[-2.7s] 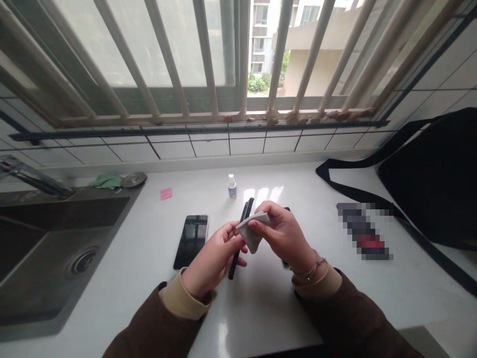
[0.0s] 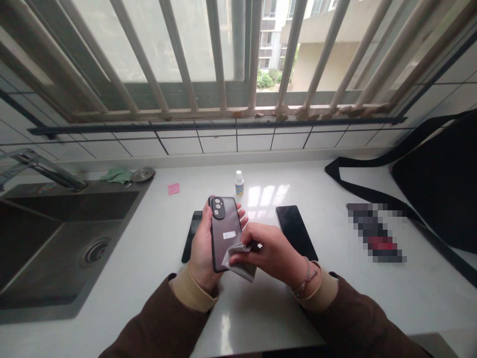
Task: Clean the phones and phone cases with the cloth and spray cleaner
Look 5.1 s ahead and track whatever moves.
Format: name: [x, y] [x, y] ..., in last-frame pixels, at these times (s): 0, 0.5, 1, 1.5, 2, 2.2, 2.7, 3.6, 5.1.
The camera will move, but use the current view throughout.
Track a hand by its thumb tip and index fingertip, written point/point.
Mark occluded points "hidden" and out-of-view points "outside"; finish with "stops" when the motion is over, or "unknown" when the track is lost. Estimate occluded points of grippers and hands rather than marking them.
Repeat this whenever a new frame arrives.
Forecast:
translucent black phone case: [226, 234] [238, 242] [231, 235] [246, 251] [226, 233] [225, 231] [232, 224] [219, 225] [239, 259]
gray cleaning cloth: [240, 261] [241, 240] [235, 276] [246, 242] [237, 265] [239, 264] [238, 265] [237, 257] [251, 237]
left hand: [213, 205]/[234, 202] [226, 210]/[229, 197] [218, 206]/[219, 195] [233, 213]/[236, 200] [207, 204]/[211, 200] [211, 205]/[210, 203] [228, 210]/[226, 202] [210, 207]/[198, 202] [241, 216]/[242, 209]
right hand: [229, 265]/[247, 252] [232, 246]/[247, 245] [229, 295]/[244, 272] [238, 235]/[255, 238] [230, 291]/[250, 269] [232, 300]/[252, 272] [230, 260]/[250, 254] [229, 253]/[249, 248] [247, 230]/[262, 231]

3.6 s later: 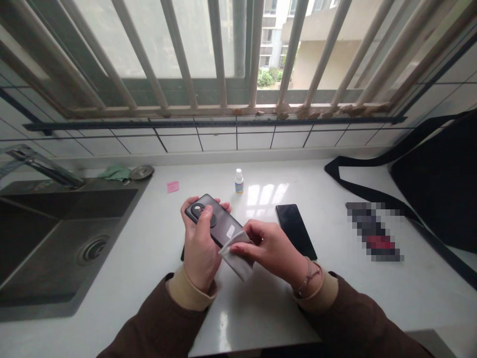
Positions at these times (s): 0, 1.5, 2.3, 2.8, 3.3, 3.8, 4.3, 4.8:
translucent black phone case: [218, 224] [240, 258] [226, 227] [221, 216] [226, 225] [236, 232] [242, 257] [247, 258]
gray cleaning cloth: [237, 256] [251, 235] [261, 258] [239, 249] [259, 224] [245, 260] [250, 245] [263, 215]
left hand: [210, 205]/[198, 200] [241, 215]/[242, 207] [206, 200]/[216, 194] [215, 206]/[220, 193] [221, 207]/[226, 197] [241, 212]/[232, 197] [251, 223]/[265, 221] [255, 268]/[271, 224]
right hand: [229, 251]/[249, 247] [247, 228]/[262, 230] [273, 278]/[269, 252] [233, 265]/[251, 253] [257, 219]/[268, 224] [249, 288]/[258, 261] [245, 245]/[250, 237] [265, 205]/[265, 207]

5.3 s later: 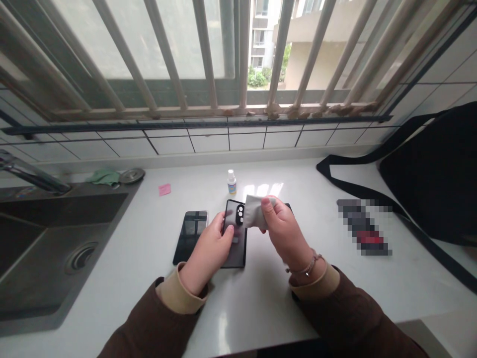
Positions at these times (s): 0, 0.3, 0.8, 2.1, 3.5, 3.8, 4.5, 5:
translucent black phone case: [235, 234] [234, 238] [236, 234] [227, 223] stops
gray cleaning cloth: [256, 211] [245, 220] [269, 208] [287, 195] [252, 222] [268, 207] [237, 241] [260, 212]
black smartphone: [288, 211] [288, 211] [288, 211] [282, 223] [256, 233] [260, 238] [231, 217] [252, 228]
left hand: [237, 226]/[238, 214] [232, 232]/[229, 210] [251, 264]/[241, 225] [289, 234]/[271, 209] [242, 218]/[265, 220] [252, 220]/[268, 220] [221, 208]/[243, 206] [240, 215]/[256, 213]
right hand: [263, 198]/[259, 213] [248, 209]/[252, 219] [270, 198]/[272, 202] [285, 184]/[288, 195] [250, 212]/[264, 218] [265, 198]/[279, 208] [233, 245]/[250, 239] [260, 201]/[273, 210]

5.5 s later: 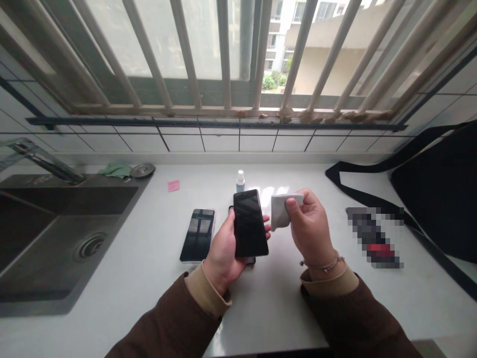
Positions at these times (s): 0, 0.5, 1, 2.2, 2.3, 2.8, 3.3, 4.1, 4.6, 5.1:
gray cleaning cloth: [282, 210] [261, 231] [286, 208] [291, 205] [285, 204] [268, 243] [282, 211] [252, 266] [259, 233] [265, 247]
black smartphone: [250, 224] [254, 227] [264, 239] [271, 225] [260, 224] [250, 222] [258, 245] [221, 218] [224, 222] [227, 216]
left hand: [236, 210]/[259, 211] [243, 211]/[263, 212] [252, 215]/[286, 243] [269, 236]/[275, 214] [249, 214]/[269, 216] [239, 209]/[261, 210] [249, 217]/[278, 238] [222, 202]/[233, 206] [218, 205]/[239, 208] [216, 198]/[242, 208]
right hand: [288, 200]/[292, 208] [255, 224]/[272, 228] [288, 194]/[292, 206] [287, 190]/[293, 203] [287, 188]/[289, 202] [261, 242]/[278, 236] [288, 195]/[290, 206] [254, 286]/[266, 266] [257, 225]/[270, 230] [267, 248]/[273, 239]

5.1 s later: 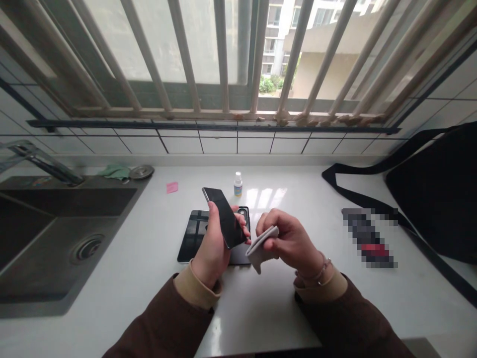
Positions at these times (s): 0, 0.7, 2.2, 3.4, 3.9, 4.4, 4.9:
gray cleaning cloth: [261, 247] [244, 251] [275, 210] [253, 258] [259, 230] [273, 212] [257, 239]
black smartphone: [224, 217] [236, 229] [262, 250] [243, 229] [256, 248] [250, 236] [246, 231]
left hand: [214, 200]/[239, 209] [228, 211]/[252, 214] [273, 253]/[288, 242] [224, 207]/[258, 218] [240, 221]/[273, 246] [234, 210]/[269, 234] [234, 210]/[263, 218]
right hand: [262, 247]/[268, 239] [238, 246]/[256, 247] [271, 201]/[277, 212] [244, 265]/[262, 251] [251, 221]/[268, 227] [271, 209]/[283, 217] [248, 235]/[272, 232]

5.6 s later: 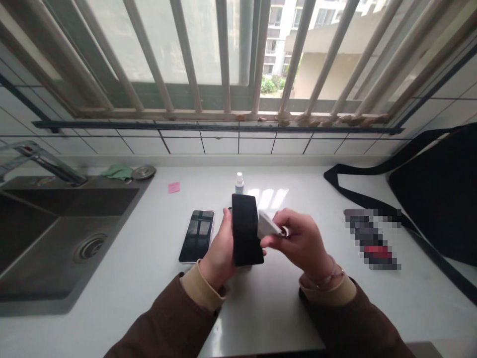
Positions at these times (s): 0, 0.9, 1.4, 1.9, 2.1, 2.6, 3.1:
gray cleaning cloth: [268, 226] [275, 211] [259, 230] [277, 212] [276, 214] [268, 247] [278, 223]
black smartphone: [247, 230] [257, 245] [257, 244] [258, 242] [252, 235] [243, 229] [252, 244]
left hand: [228, 209]/[260, 221] [245, 217]/[276, 248] [250, 221]/[272, 238] [248, 219]/[272, 231] [232, 211]/[270, 232] [233, 210]/[254, 210] [244, 216]/[266, 223]
right hand: [258, 240]/[277, 238] [273, 203]/[286, 215] [258, 224]/[271, 231] [275, 201]/[286, 216] [272, 201]/[285, 218] [271, 257]/[279, 241] [270, 218]/[281, 223]

